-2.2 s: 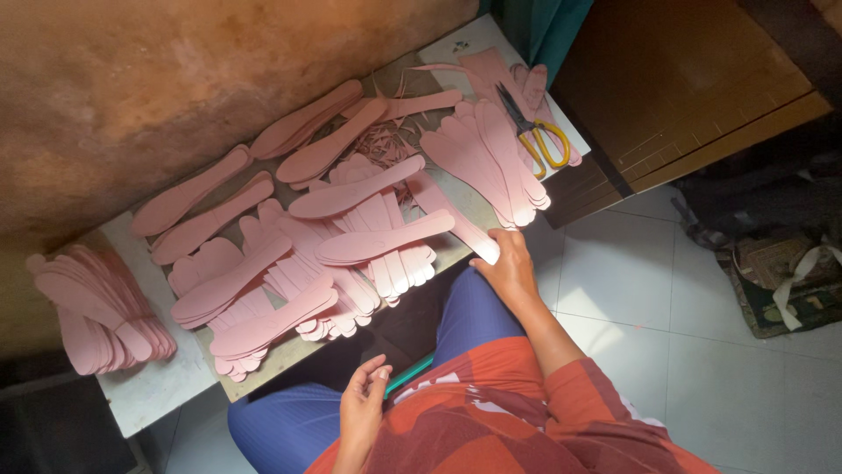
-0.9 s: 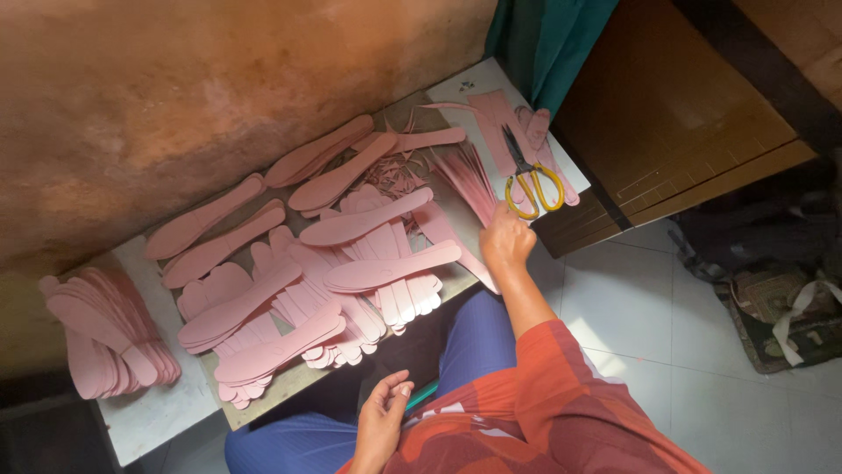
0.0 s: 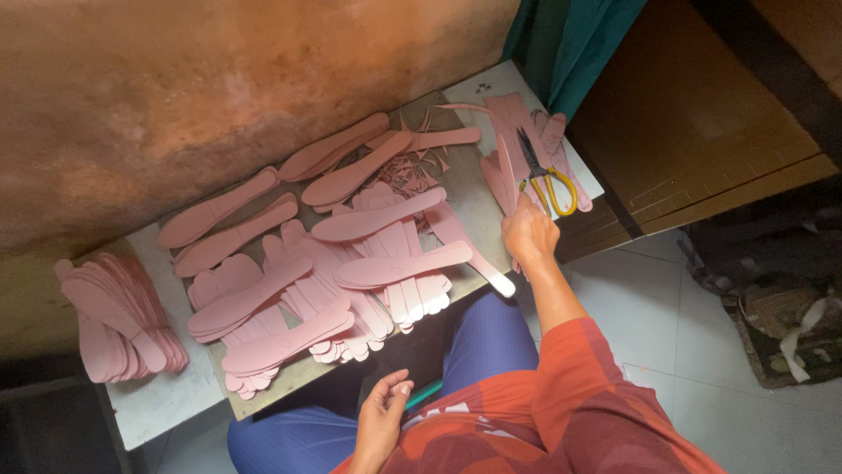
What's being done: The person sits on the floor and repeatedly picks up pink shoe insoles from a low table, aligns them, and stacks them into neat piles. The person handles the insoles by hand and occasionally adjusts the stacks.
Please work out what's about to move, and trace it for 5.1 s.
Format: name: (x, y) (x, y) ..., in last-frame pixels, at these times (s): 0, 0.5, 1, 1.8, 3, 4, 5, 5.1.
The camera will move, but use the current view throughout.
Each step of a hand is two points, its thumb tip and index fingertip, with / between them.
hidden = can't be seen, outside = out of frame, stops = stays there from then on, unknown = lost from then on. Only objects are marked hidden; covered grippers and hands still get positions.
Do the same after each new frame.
large bunch of pink insoles: (505, 187) (396, 359) (340, 402) (329, 400) (348, 390) (290, 388) (306, 412) (307, 413)
left hand: (407, 387)/(408, 372) (412, 364)/(415, 331) (334, 407)/(344, 373) (342, 408)/(328, 380) (358, 404)/(340, 374) (325, 385)/(300, 382) (325, 397)/(306, 392) (327, 397)/(307, 392)
right hand: (510, 210)/(524, 184) (409, 407)/(403, 380) (359, 414)/(350, 395) (372, 391)/(364, 374) (378, 374)/(374, 365) (360, 419)/(360, 400) (453, 258)/(464, 218) (452, 261)/(469, 220)

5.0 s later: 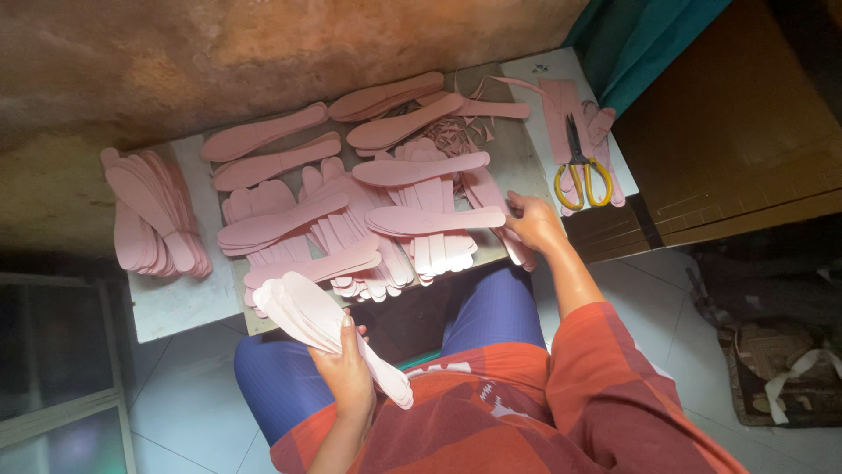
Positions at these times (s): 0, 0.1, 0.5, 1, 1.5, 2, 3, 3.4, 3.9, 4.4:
large bunch of pink insoles: (326, 329) (327, 331) (343, 327) (376, 323) (365, 327) (362, 326) (361, 327) (308, 336) (334, 338) (337, 336)
thin stack of pink insoles: (499, 217) (498, 219) (525, 191) (536, 199) stops
small bunch of pink insoles: hidden hidden hidden hidden (415, 297) (418, 299) (411, 308) (406, 345) (420, 195) (405, 173)
left hand: (346, 320)/(326, 314) (348, 320)/(328, 314) (364, 323)/(348, 308) (395, 328)/(379, 311) (382, 332)/(368, 310) (382, 329)/(367, 309) (387, 326)/(368, 308) (318, 327)/(324, 326) (327, 335)/(336, 319) (356, 336)/(345, 324)
right hand: (491, 215)/(507, 181) (489, 218)/(512, 183) (512, 206)/(531, 197) (492, 228)/(502, 212) (409, 303)/(407, 294) (408, 302)/(402, 293) (397, 306)/(388, 301) (385, 357)/(376, 332) (405, 210)/(397, 174) (392, 196)/(374, 140)

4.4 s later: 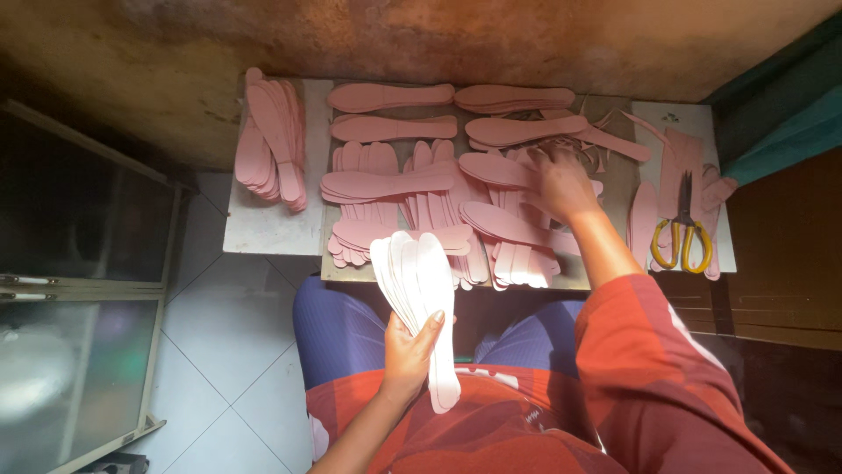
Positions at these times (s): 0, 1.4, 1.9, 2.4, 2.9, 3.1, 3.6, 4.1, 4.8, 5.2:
large bunch of pink insoles: (421, 308) (425, 305) (419, 300) (377, 298) (407, 310) (407, 306) (404, 302) (396, 308) (384, 307) (383, 305)
small bunch of pink insoles: hidden (479, 305) (472, 310) (434, 404) (535, 231) (532, 228) stops
small bunch of pink insoles: hidden hidden hidden hidden hidden hidden (453, 291) (442, 292) (438, 298) (429, 300)
left hand: (440, 314)/(430, 299) (444, 310)/(440, 295) (449, 310)/(436, 298) (392, 297)/(394, 294) (415, 307)/(413, 297) (419, 305)/(410, 299) (415, 304)/(409, 295) (405, 309)/(401, 294) (409, 314)/(397, 300) (414, 312)/(401, 299)
right hand: (515, 195)/(520, 136) (481, 295)/(474, 282) (478, 295)/(470, 283) (444, 429)/(418, 362) (505, 241)/(507, 189) (498, 233)/(504, 189) (454, 285)/(451, 276) (441, 282)/(437, 279) (434, 293)/(425, 285) (432, 294)/(419, 287)

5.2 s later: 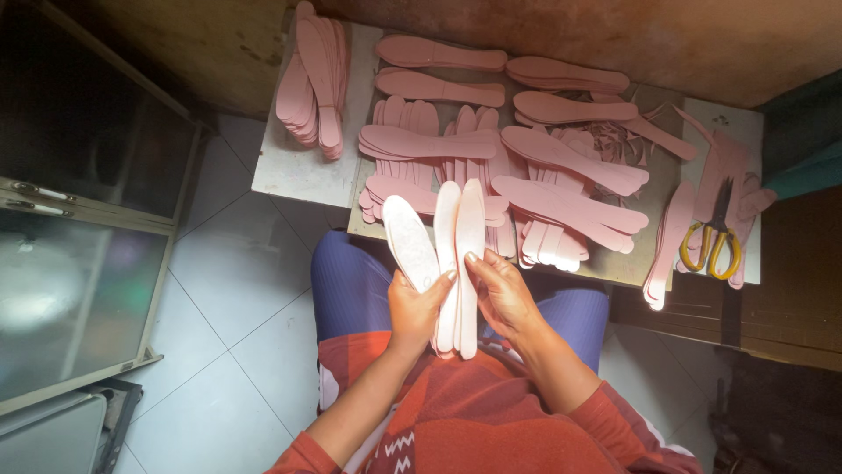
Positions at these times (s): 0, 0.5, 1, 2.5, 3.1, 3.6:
large bunch of pink insoles: (420, 261) (427, 267) (401, 268) (407, 252) (432, 259) (376, 250)
small bunch of pink insoles: (464, 263) (475, 263) (463, 264) (429, 195) stops
left hand: (450, 272)/(438, 258) (439, 268)/(436, 253) (420, 259)/(415, 260) (415, 263)/(411, 263) (414, 264)/(434, 251) (374, 254)/(387, 235)
right hand: (470, 256)/(457, 249) (480, 255)/(467, 245) (469, 256)/(457, 250) (441, 238)/(434, 224) (443, 244)/(436, 230) (423, 316)/(425, 244)

